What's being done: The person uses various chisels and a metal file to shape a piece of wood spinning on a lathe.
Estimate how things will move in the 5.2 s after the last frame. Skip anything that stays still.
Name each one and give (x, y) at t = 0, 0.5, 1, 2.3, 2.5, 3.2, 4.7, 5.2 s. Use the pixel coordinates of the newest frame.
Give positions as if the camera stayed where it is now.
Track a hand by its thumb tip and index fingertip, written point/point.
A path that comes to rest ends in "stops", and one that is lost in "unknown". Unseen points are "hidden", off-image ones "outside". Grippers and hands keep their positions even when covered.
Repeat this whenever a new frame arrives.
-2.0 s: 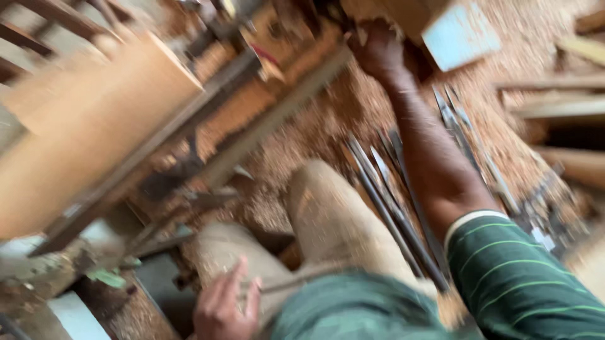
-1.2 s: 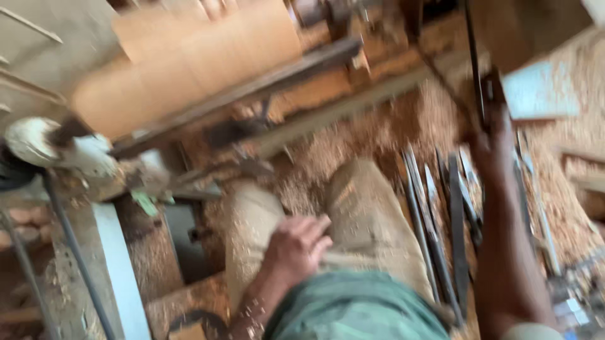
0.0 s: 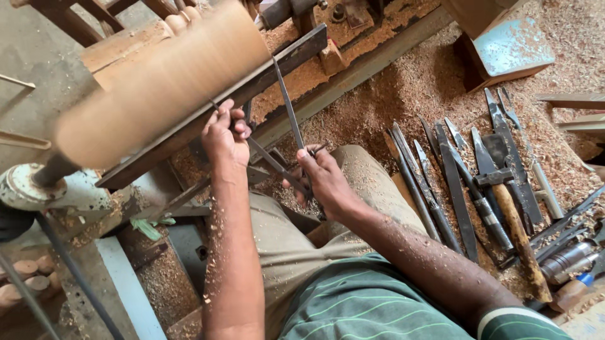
metal divider calipers: (285, 151) (299, 144) (414, 95) (355, 27) stops
long gouge with dark handle: (425, 194) (425, 194) (425, 194) (426, 184) (384, 165) (294, 197) (288, 191) (283, 190)
left hand: (223, 107)/(230, 99) (244, 104)/(247, 104) (255, 209)/(264, 200) (363, 176)/(377, 158) (342, 122)/(383, 134) (209, 107)/(224, 103) (209, 88)/(234, 96) (212, 84)/(232, 98)
right hand: (303, 150)/(299, 157) (312, 147)/(310, 152) (424, 102)/(438, 86) (404, 108)/(396, 118) (361, 85)/(357, 74) (299, 220)/(289, 192) (287, 219)/(281, 191) (280, 219)/(274, 190)

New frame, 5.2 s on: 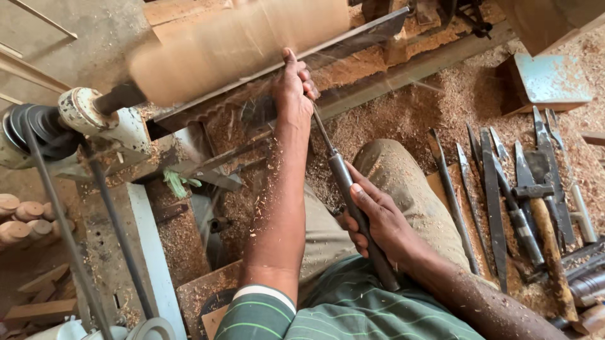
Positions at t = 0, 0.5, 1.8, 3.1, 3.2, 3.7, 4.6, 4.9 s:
long gouge with dark handle: (338, 168) (343, 164) (338, 164) (454, 209) (538, 216) (415, 119) stops
flat metal file with pointed tip: (493, 208) (493, 208) (493, 208) (493, 208) (493, 208) (502, 181) (337, 134) (327, 131)
left hand: (287, 50)/(302, 69) (283, 52)/(297, 73) (288, 49)/(301, 71) (365, 129)/(366, 127) (381, 163)/(374, 155) (341, 182)/(343, 178) (307, 94)/(318, 99) (273, 79)/(289, 78)
right hand: (353, 189)/(344, 163) (360, 182)/(349, 157) (352, 182)/(344, 156) (454, 235)/(461, 249) (467, 250)/(466, 262) (465, 191)/(470, 196) (369, 169)/(355, 134) (344, 151)/(336, 123)

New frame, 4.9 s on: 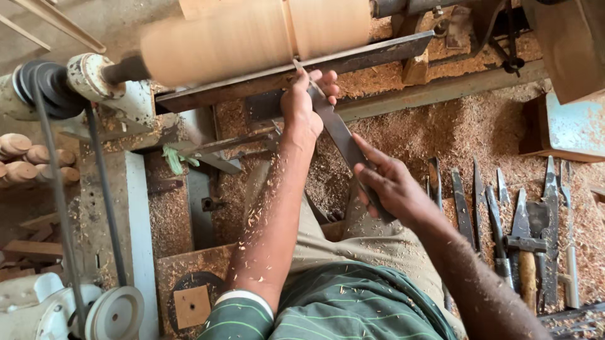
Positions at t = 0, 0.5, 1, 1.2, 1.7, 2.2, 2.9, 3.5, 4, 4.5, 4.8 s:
flat metal file with pointed tip: (346, 144) (351, 147) (352, 142) (368, 133) (357, 143) (356, 143) (372, 133) (481, 234) (462, 259) stops
short gouge with pale handle: (501, 253) (501, 253) (501, 253) (501, 253) (501, 253) (501, 253) (501, 253) (501, 253) (516, 276) (498, 264) (376, 193)
left hand: (301, 71)/(318, 73) (294, 66)/(317, 75) (297, 67)/(321, 78) (290, 70)/(312, 74) (296, 66)/(310, 73) (298, 63)/(310, 72) (287, 76)/(307, 77) (378, 185)/(380, 182) (373, 194)/(377, 191) (391, 193)/(393, 194) (357, 113)/(373, 127)
right hand: (359, 169)/(357, 136) (362, 167)/(360, 135) (369, 163)/(366, 135) (385, 147)/(372, 119) (372, 157)/(366, 128) (372, 157)/(367, 128) (393, 144)/(378, 121) (468, 261)/(463, 266) (489, 286)/(515, 291) (496, 261)/(487, 262) (391, 204)/(386, 179)

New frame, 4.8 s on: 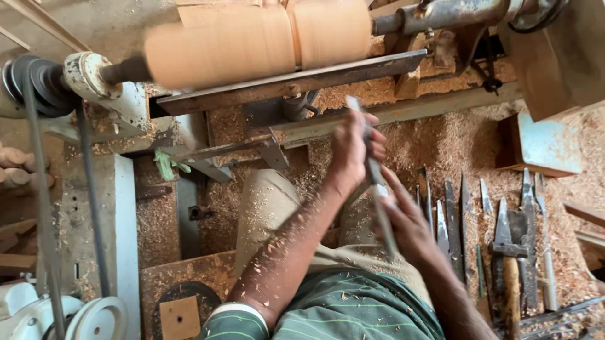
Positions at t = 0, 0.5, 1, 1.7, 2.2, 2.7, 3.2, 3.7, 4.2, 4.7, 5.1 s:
short gouge with pale handle: (378, 189) (341, 154) (377, 149) (410, 140) (387, 142) (352, 140) (376, 140) (406, 138) (376, 138) (356, 137) (385, 137)
left hand: (360, 114)/(374, 128) (319, 69)/(338, 86) (350, 61)/(365, 84) (380, 62)/(396, 81) (348, 57)/(367, 83) (319, 53)/(339, 78) (355, 51)/(367, 83) (384, 50)/(395, 81) (346, 53)/(359, 79) (328, 52)/(339, 81) (363, 50)/(376, 80)
right hand: (391, 201)/(385, 179) (348, 161)/(345, 139) (375, 155)/(371, 135) (402, 148)/(396, 129) (384, 149)/(379, 130) (355, 149)/(351, 128) (372, 152)/(373, 130) (399, 148)/(399, 127) (373, 147)/(372, 127) (357, 145)/(356, 125) (380, 146)/(380, 125)

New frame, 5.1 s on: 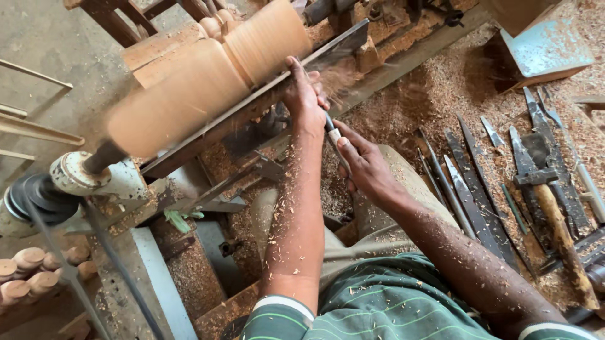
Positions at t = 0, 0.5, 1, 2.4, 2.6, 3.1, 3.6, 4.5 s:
short gouge with pale handle: (334, 134) (351, 126) (328, 135) (334, 135) (337, 136) (334, 140) (318, 144) (341, 127)
left hand: (288, 57)/(315, 76) (308, 48)/(333, 68) (274, 65)/(301, 80) (296, 48)/(312, 78) (302, 46)/(321, 72) (290, 56)/(314, 77) (267, 72)/(294, 87) (296, 46)/(321, 68)
right hand: (339, 141)/(332, 120) (354, 133)/(350, 111) (332, 139)/(327, 119) (344, 143)/(339, 122) (347, 141)/(343, 116) (341, 149)/(338, 124) (323, 152)/(318, 132) (344, 132)/(338, 112)

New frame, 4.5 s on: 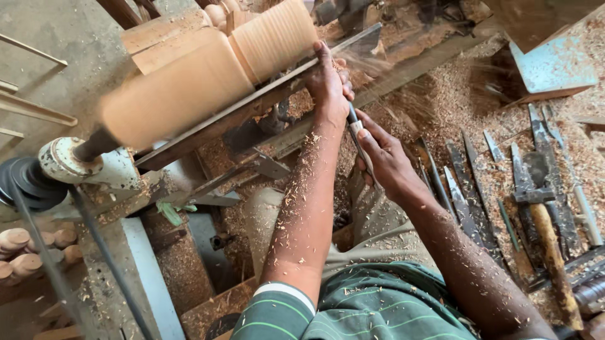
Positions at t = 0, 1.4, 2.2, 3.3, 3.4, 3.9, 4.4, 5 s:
short gouge with pale handle: (355, 127) (323, 145) (347, 134) (340, 139) (337, 141) (321, 146) (306, 149) (316, 141)
left hand: (319, 41)/(340, 66) (274, 70)/(300, 88) (310, 49)/(332, 74) (289, 63)/(316, 82) (289, 64)/(315, 82) (274, 73)/(299, 87) (264, 74)/(288, 88) (271, 68)/(296, 85)
right hand: (360, 131)/(355, 111) (325, 149)/(318, 130) (352, 138)/(345, 117) (342, 143)/(335, 123) (339, 144)/(332, 125) (324, 152)/(317, 133) (308, 155)/(301, 137) (318, 149)/(311, 129)

